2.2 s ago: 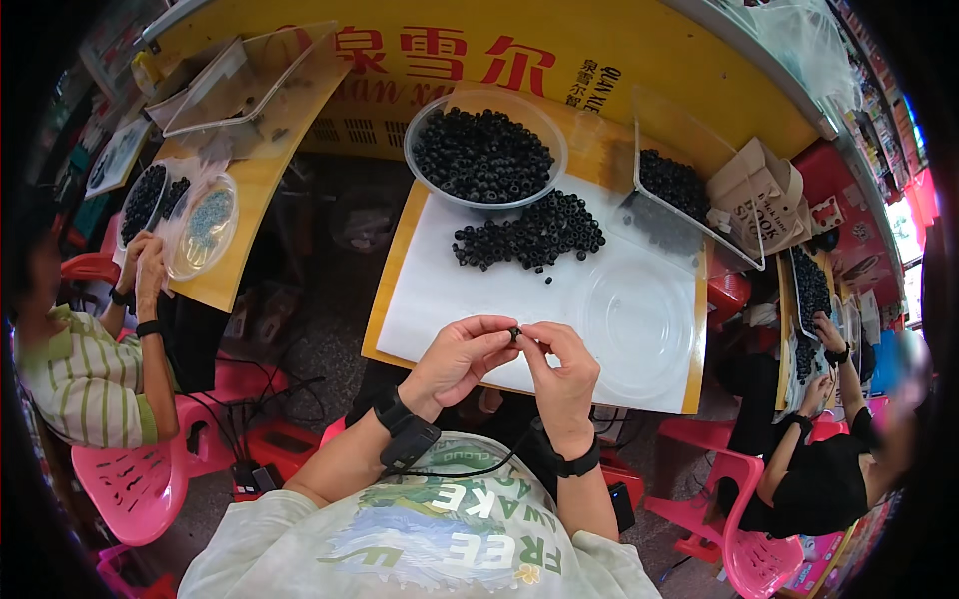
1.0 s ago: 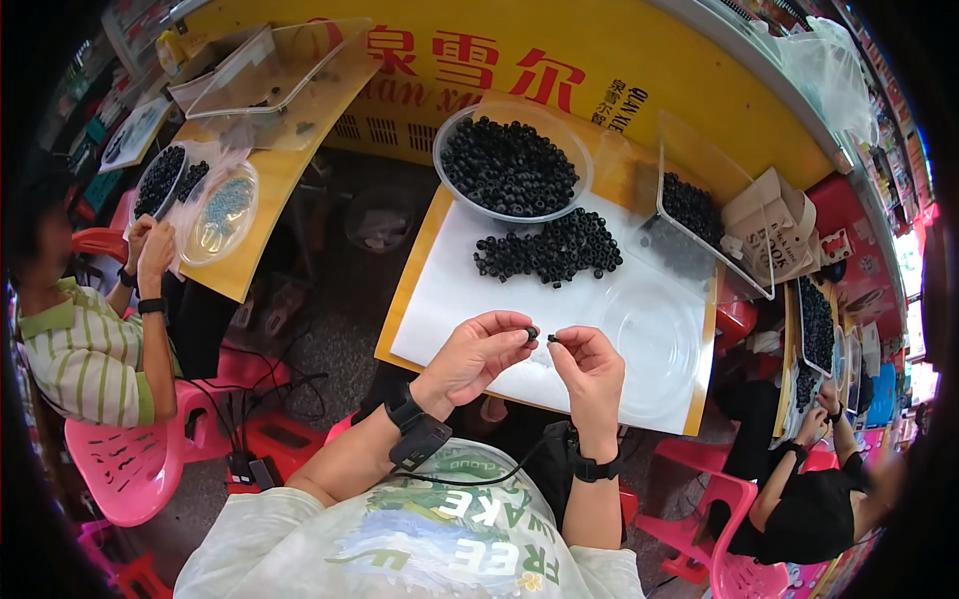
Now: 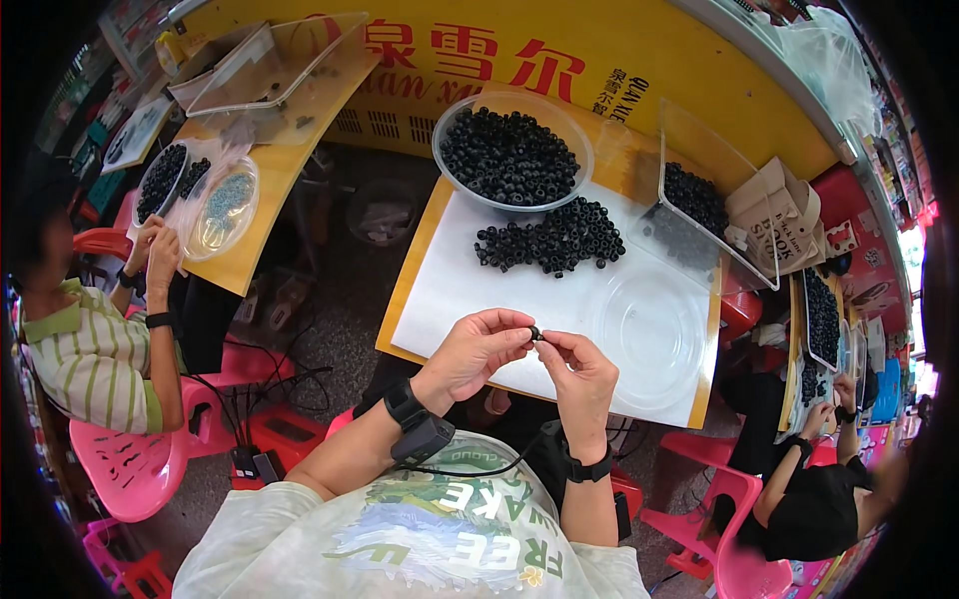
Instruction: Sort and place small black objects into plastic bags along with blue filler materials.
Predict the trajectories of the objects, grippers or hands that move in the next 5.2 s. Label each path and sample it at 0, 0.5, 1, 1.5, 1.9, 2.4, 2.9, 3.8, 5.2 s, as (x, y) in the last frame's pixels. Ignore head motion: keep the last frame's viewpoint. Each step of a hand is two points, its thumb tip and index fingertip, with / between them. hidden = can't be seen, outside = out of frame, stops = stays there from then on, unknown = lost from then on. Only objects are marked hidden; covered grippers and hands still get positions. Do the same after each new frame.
round black plastic shell: (533, 332) (533, 334) (529, 358) hidden hidden hidden hidden hidden hidden
round black plastic shell: hidden hidden hidden hidden hidden (545, 307) (531, 323) (537, 327) (508, 315)
left hand: (522, 331)/(529, 322) (522, 333)/(531, 325) (519, 353)/(530, 334) (532, 295)/(534, 285) (542, 278)/(550, 266) (536, 303)/(545, 298) (523, 318)/(530, 312) (528, 325)/(535, 317) (499, 317)/(504, 308)
right hand: (541, 348)/(546, 334) (539, 350)/(544, 336) (528, 371)/(529, 346) (700, 233)/(709, 210) (638, 302)/(642, 292) (625, 319)/(629, 312) (561, 333)/(562, 320) (557, 338)/(560, 326) (561, 276)/(563, 274)

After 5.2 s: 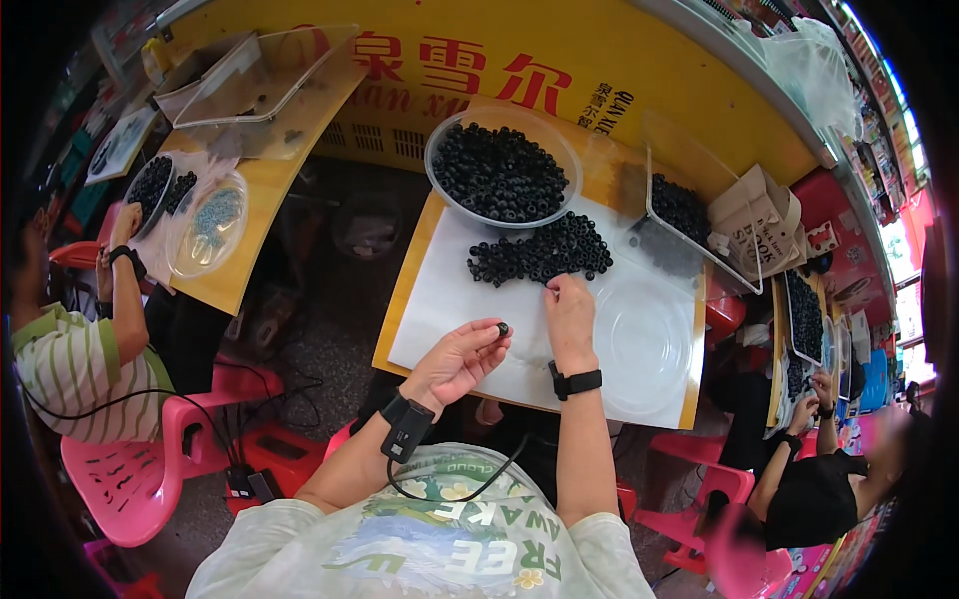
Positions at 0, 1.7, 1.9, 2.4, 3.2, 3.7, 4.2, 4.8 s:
translucent white carrier bag: (809, 73) (809, 73) (809, 73) (809, 73) (809, 73) (799, 62) (830, 29) (504, 291)
clear bag for blue pieces: hidden hidden hidden hidden hidden hidden (796, 65) (385, 441)
round black plastic shell: (502, 329) (534, 335) (535, 349) (544, 379) hidden hidden hidden hidden
left hand: (493, 331)/(497, 323) (523, 336)/(530, 325) (527, 344)/(536, 328) (534, 372)/(546, 361) (470, 290)/(486, 291) (455, 316)/(483, 324) (466, 302)/(493, 307) (401, 344)/(469, 343)
right hand: (551, 289)/(552, 286) (539, 352)/(544, 340) (539, 363)/(545, 342) (548, 390)/(550, 369) (839, 188)/(838, 181) (828, 37)/(836, 43) unknown

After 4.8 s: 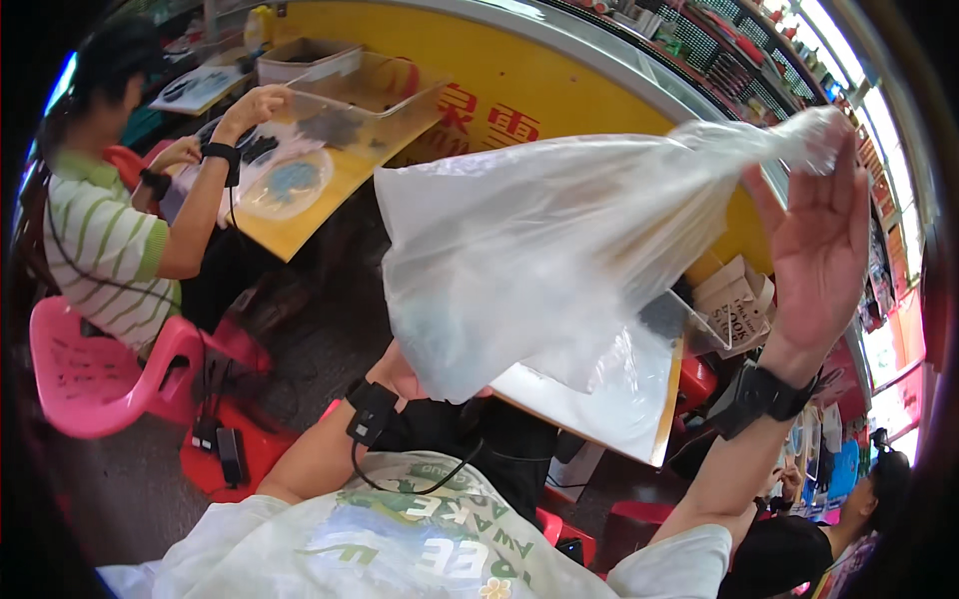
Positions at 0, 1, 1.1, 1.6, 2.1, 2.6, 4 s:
translucent white carrier bag: (547, 255) (533, 368) (529, 354) (513, 341) (508, 324) (559, 370) (559, 370)
clear bag for blue pieces: (450, 329) (520, 286) (524, 285) (531, 274) (651, 246) (793, 362) (715, 431)
left hand: (439, 310)/(490, 328) (461, 285)/(489, 292) (462, 273)/(490, 278) (480, 274)/(496, 281) (464, 262)/(460, 266) (528, 277)/(519, 232) (693, 432)/(721, 438)
right hand: (872, 192)/(859, 133) (583, 348)/(582, 332) (553, 363)/(564, 337) (561, 316)/(574, 292) (731, 241)/(717, 231) (842, 364)/(840, 345) (754, 403)/(747, 381)

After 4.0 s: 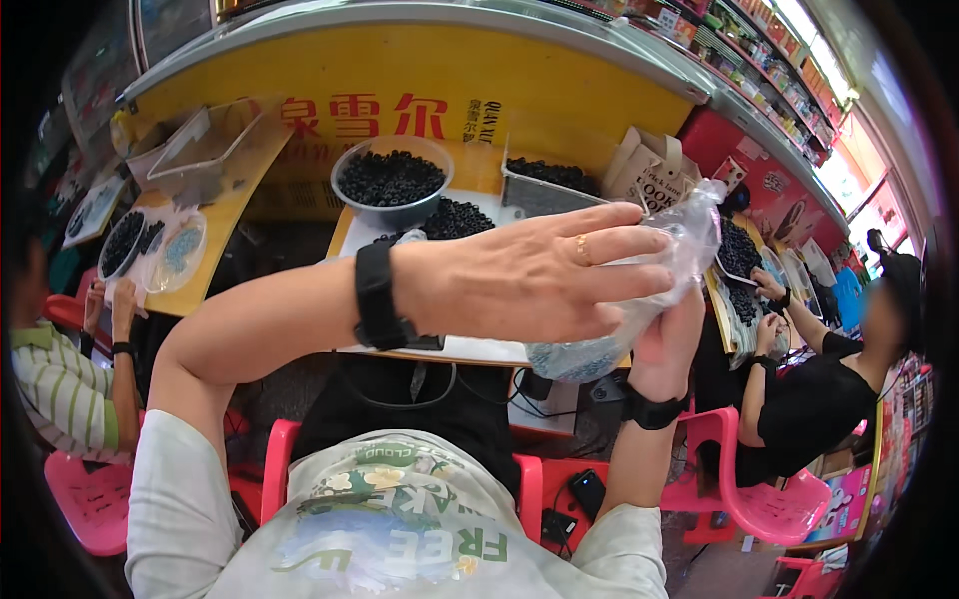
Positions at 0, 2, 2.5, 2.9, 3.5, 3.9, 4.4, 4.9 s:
clear bag for blue pieces: (637, 307) (652, 285) (623, 276) (616, 259) (623, 254) (631, 253) (634, 244) (645, 245)
left hand: (591, 316)/(629, 310) (607, 222)/(613, 212) (572, 216)/(581, 206) (558, 201)/(568, 190) (565, 185)/(575, 173) (560, 195)/(568, 185) (562, 183)/(572, 171) (576, 174)/(585, 165)
right hand: (685, 260)/(664, 239) (637, 344)/(664, 311) (641, 326)/(666, 292) (647, 306)/(668, 270) (654, 296)/(676, 260) (658, 295)/(678, 259) (670, 297)/(691, 260) (677, 303)/(697, 268)

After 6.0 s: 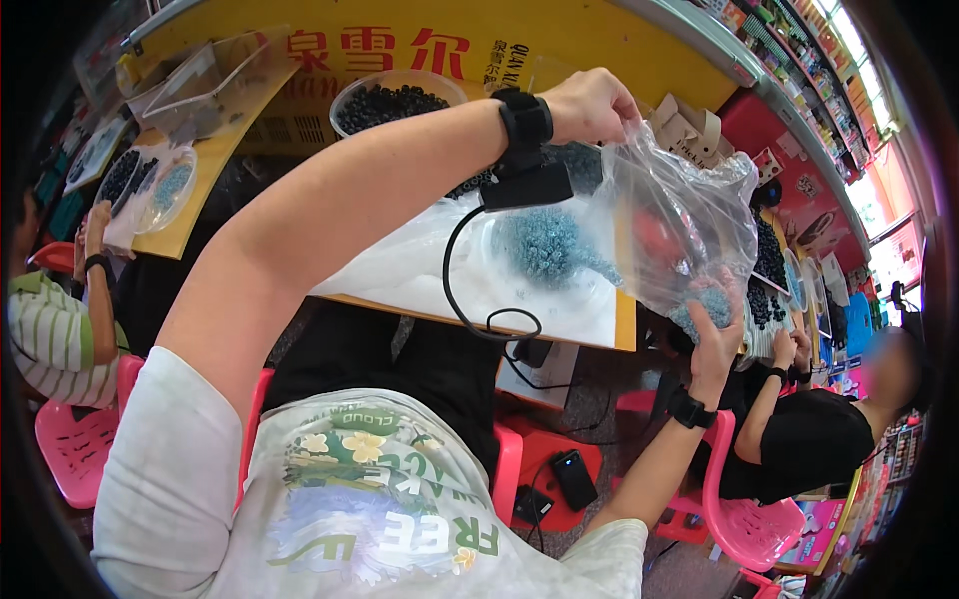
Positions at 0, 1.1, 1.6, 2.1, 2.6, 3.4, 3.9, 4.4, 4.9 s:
clear bag for blue pieces: (679, 228) (699, 229) (721, 271) (693, 114) outside (157, 146) (146, 162) (128, 144) (119, 139)
left hand: (623, 133)/(636, 123) (666, 122)/(679, 109) (785, 205)/(802, 207) outside unknown
right hand: (695, 305)/(722, 269) (710, 308)/(739, 273) (695, 336)/(722, 305) (696, 237)/(713, 192) (197, 2)/outside (153, 126)/(157, 138) (154, 130)/(170, 135) (139, 116)/(150, 116) (139, 89)/(141, 92)

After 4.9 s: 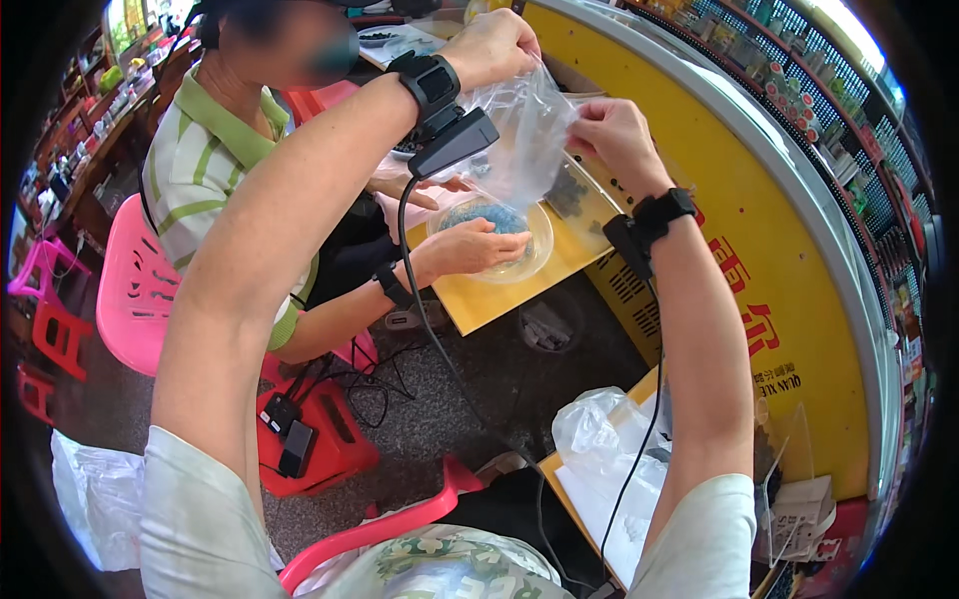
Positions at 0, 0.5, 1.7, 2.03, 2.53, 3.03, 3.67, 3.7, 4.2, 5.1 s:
translucent white carrier bag: (608, 449) (608, 449) (608, 449) (608, 449) (608, 449) (524, 426) (542, 321) (542, 322) (525, 323) hidden
clear bag for blue pieces: (512, 135) (518, 146) (677, 242) (575, 333) (569, 325) (569, 325) hidden hidden hidden hidden
left hand: (529, 62)/(526, 56) (545, 65)/(543, 59) (660, 228)/(668, 204) (562, 305)/(570, 317) (567, 320)/(564, 320) (533, 431)/(548, 427) (549, 322)/(536, 311) (549, 325)/(536, 313) (524, 327)/(514, 316) (558, 354)/(562, 346)
right hand: (581, 115)/(576, 117) (560, 133)/(556, 139) (725, 267)/(716, 247) (742, 585)/(749, 544) (672, 563)/(710, 535) (548, 544)/(576, 508) outside/(579, 597) outside/(580, 598) outside outside/(556, 598)

